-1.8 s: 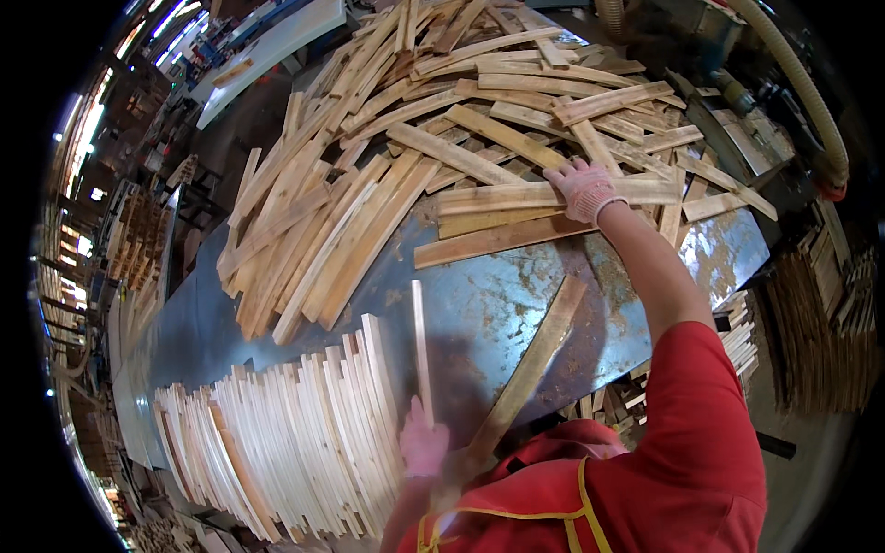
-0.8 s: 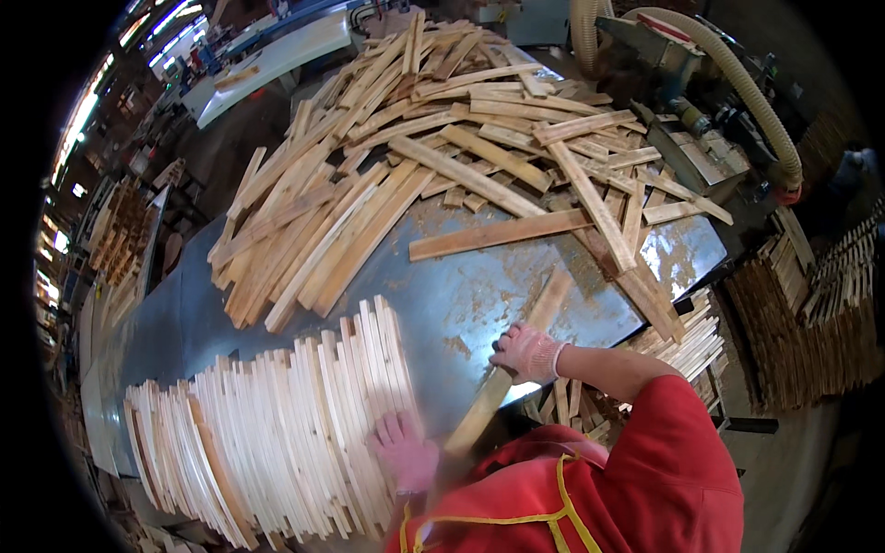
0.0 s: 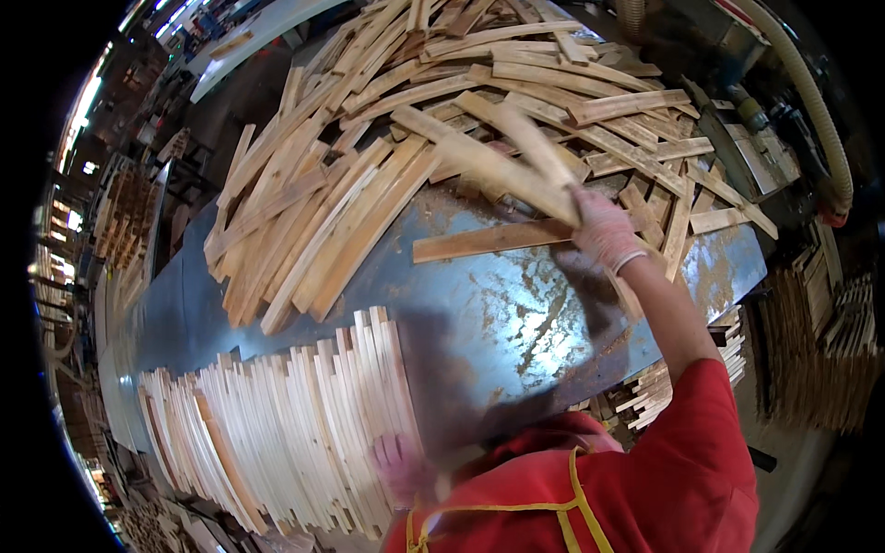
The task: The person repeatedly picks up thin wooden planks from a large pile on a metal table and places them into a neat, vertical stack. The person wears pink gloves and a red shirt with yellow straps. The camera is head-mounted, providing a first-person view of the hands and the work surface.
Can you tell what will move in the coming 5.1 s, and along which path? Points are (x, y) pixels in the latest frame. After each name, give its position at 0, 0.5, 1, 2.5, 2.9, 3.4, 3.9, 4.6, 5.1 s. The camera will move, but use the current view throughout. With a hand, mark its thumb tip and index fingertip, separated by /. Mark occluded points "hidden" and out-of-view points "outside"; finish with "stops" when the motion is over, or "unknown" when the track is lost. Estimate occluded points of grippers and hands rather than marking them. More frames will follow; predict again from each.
tan wooden plank: (553, 173) (504, 307) (457, 371) hidden hidden hidden hidden hidden hidden
reddish brown plank: (505, 236) (463, 336) (421, 409) hidden hidden hidden hidden hidden hidden
wide bundle of pale planks: hidden (376, 408) (399, 417) (274, 297) (412, 414) (396, 388) (392, 394) (396, 382) (396, 382)
yellowish wooden plank: hidden hidden hidden hidden hidden hidden (444, 382) (433, 383) (477, 360)
left hand: (422, 453)/(406, 437) (427, 451)/(410, 428) (364, 514)/(345, 508) (227, 437)/(183, 374) (330, 437)/(334, 408) (336, 453)/(329, 440) (372, 498)/(382, 490) (447, 517)/(424, 494) (393, 500)/(403, 496)
right hand: (581, 229)/(570, 188) (505, 340)/(498, 297) (456, 409)/(443, 375) (352, 302)/(373, 195) (473, 385)/(446, 387) (475, 399)/(475, 360) (458, 422)/(460, 371) (410, 429)/(420, 400) (463, 402)/(468, 369)

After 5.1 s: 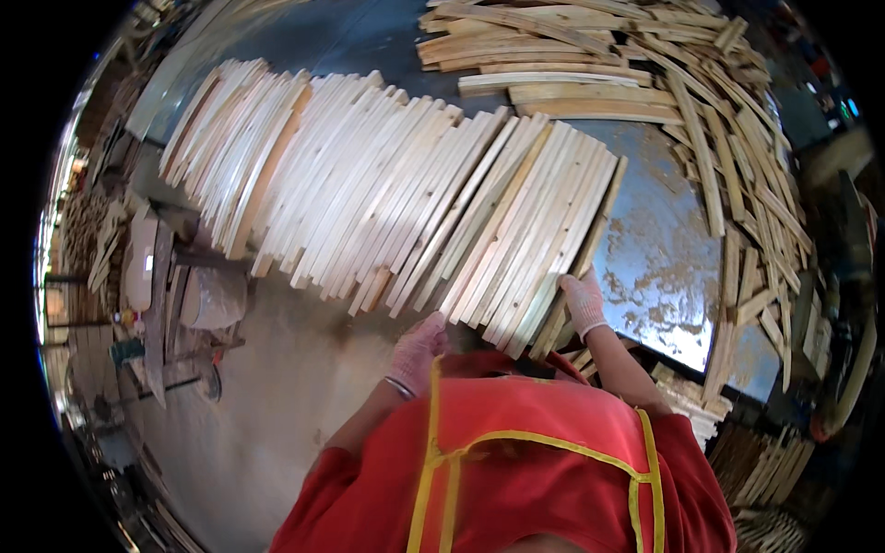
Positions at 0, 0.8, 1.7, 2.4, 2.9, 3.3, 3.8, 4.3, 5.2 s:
row of pale planks on edge: (380, 194) (380, 194) (380, 194) (380, 194) (345, 190) (337, 181) (283, 158) (243, 140) (245, 138)
yellowish wooden plank: (584, 260) (552, 218) (371, 184) (271, 168) (175, 139) stops
bunch of tan planks: (567, 83) (567, 83) (567, 83) (567, 83) (567, 83) (567, 83) (567, 83) (567, 83) (550, 77)
left hand: (436, 315)/(443, 319) (444, 286)/(417, 262) (276, 218)/(258, 204) (240, 212)/(225, 198) (532, 285)/(533, 265) (491, 259)/(496, 247) (356, 213)/(366, 202) (286, 185)/(289, 154) (505, 42)/(511, 31)
right hand: (561, 277)/(575, 259) (535, 224)/(531, 223) (306, 180)/(345, 161) (593, 253)/(609, 246) (550, 249)/(558, 242) (533, 220)/(530, 242) (369, 165)/(383, 175) (287, 137)/(318, 137) (614, 114)/(640, 136)

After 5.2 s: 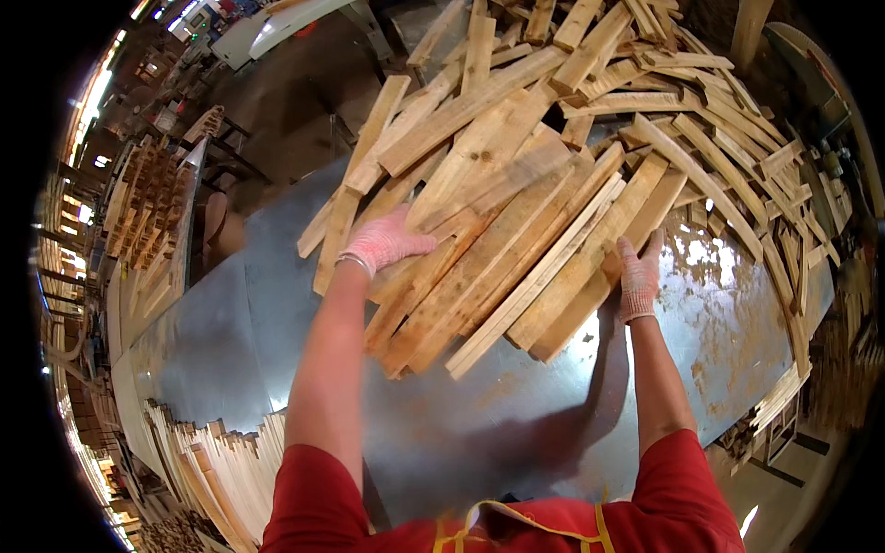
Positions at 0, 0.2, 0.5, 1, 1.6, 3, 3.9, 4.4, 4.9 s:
bunch of tan planks: (526, 256) (533, 306) (548, 400) (538, 465) (538, 465) (507, 438) (559, 417) (578, 413) (578, 413)
pale wooden plank: hidden hidden hidden (368, 473) (362, 492) hidden hidden hidden hidden
golden wooden plank: hidden hidden hidden (417, 468) (375, 500) (369, 498) hidden hidden hidden
golden wooden plank: hidden hidden hidden (428, 476) (437, 482) (380, 498) hidden hidden hidden
left hand: (434, 246)/(417, 210) (445, 320)/(443, 293) (511, 462)/(477, 423) (407, 524)/(377, 509) (418, 539)/(397, 523) (492, 485)/(475, 458) (445, 527)/(428, 509) (450, 528)/(410, 513) (440, 527)/(411, 516)
right hand: (619, 239)/(647, 226) (609, 263)/(631, 240) (597, 362)/(621, 305) (426, 487)/(440, 442) (435, 493)/(444, 456) (522, 461)/(542, 423) (556, 502)/(569, 449) (449, 501)/(449, 465) (517, 482)/(523, 444)

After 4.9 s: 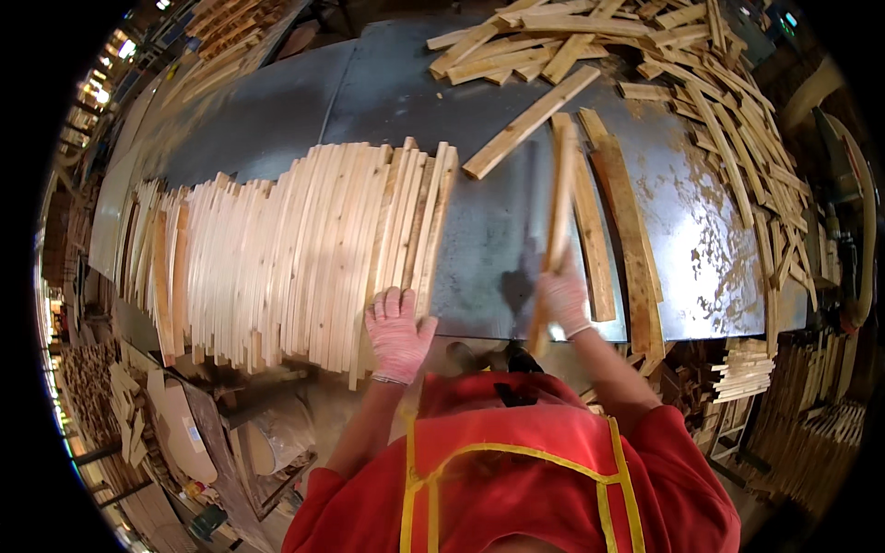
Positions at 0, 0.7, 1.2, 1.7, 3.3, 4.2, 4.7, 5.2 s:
orange-brown plank: (556, 235) (434, 249) (448, 257) (448, 257) hidden hidden hidden hidden
tan wooden plank: (590, 221) (513, 253) (460, 255) (462, 264) hidden hidden hidden hidden
pair of brown planks: (633, 235) (633, 235) (632, 229) (564, 258) (457, 299) stops
small bunch of yellowish planks: hidden hidden hidden hidden hidden (539, 238) (511, 253) (533, 245)
left hand: (431, 321)/(411, 290) (442, 316)/(428, 286) (453, 322)/(435, 286) (458, 319)/(437, 284) (396, 380)/(380, 378) (418, 373)/(430, 372) (416, 351)/(409, 328) (371, 378)/(376, 377)
right hand: (542, 276)/(559, 240) (500, 285)/(514, 251) (612, 231)/(638, 216) (548, 259)/(582, 230) (495, 284)/(499, 263) (527, 267)/(533, 240) (497, 272)/(500, 250) (519, 263)/(529, 239)

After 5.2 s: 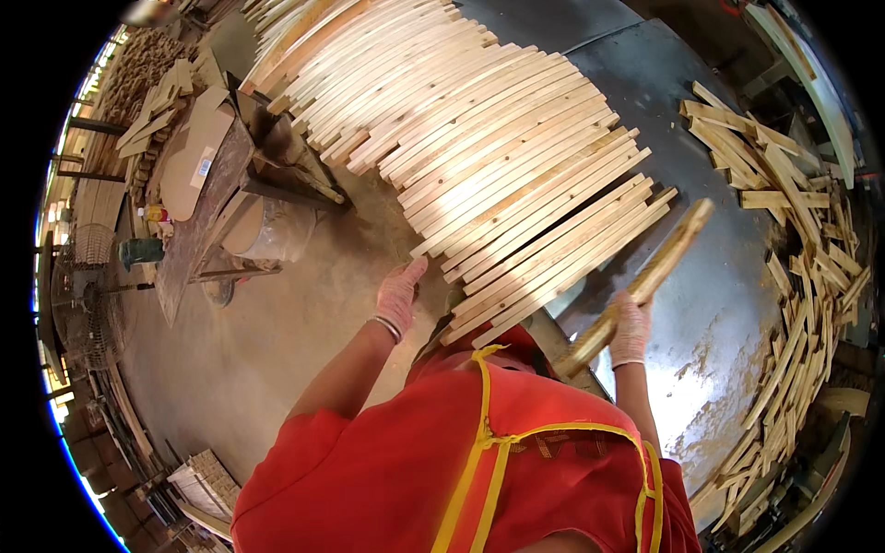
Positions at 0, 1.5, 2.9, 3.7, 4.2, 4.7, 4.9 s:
row of pale planks on edge: (456, 131) (456, 131) (456, 131) (456, 131) (439, 119) (452, 108) (459, 87)
small bunch of yellowish planks: (639, 288) (586, 227) (554, 205) (388, 114) (390, 104) stops
thin yellowish plank: hidden hidden hidden hidden hidden (613, 171) (578, 174)
left hand: (426, 262)/(426, 265) (477, 231)/(472, 201) (489, 231)/(505, 183) (405, 188)/(403, 155) (421, 263)/(434, 269) (521, 299)/(535, 262) (548, 272)/(579, 237)
right hand: (620, 290)/(637, 280) (570, 241)/(612, 211) (531, 234)/(569, 191) (564, 231)/(587, 226) (550, 259)/(563, 243) (567, 250)/(586, 222) (556, 282)/(575, 239)

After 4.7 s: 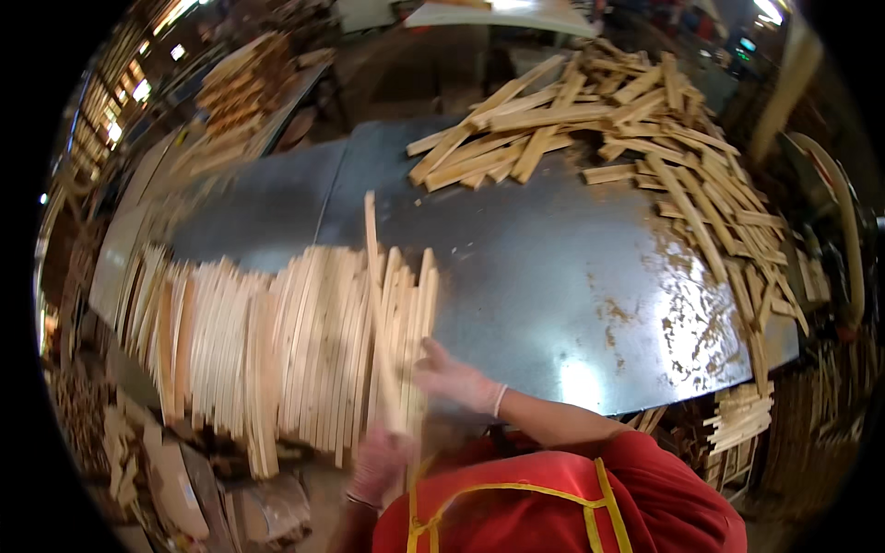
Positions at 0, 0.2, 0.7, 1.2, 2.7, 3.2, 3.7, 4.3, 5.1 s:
thin yellowish plank: (379, 315) (369, 334) (316, 355) (305, 369) stops
long tan plank: hidden hidden hidden hidden (533, 207) (475, 160) (541, 163) hidden hidden
yellow-brown plank: hidden hidden hidden hidden (562, 103) (557, 107) (591, 140) (634, 225) (644, 241)
loose heap of tan planks: (498, 135) (498, 135) (498, 135) (522, 133) (581, 182) (581, 182) (592, 193) (664, 261) (681, 291)
left hand: (413, 440)/(403, 409) (412, 410)/(401, 376) (318, 370)/(297, 346) (535, 160)/(537, 132) (500, 246)/(494, 215) (486, 177)/(466, 164) (549, 172)/(527, 151) (666, 328)/(669, 326) (481, 362)/(470, 341)
right hand: (415, 382)/(422, 344) (434, 405)/(425, 363) (544, 281)/(551, 258) (556, 227)/(560, 219) (683, 243)/(686, 226) (591, 131)/(592, 111) (623, 171)/(628, 174) (716, 288)/(719, 279) (521, 403)/(529, 360)

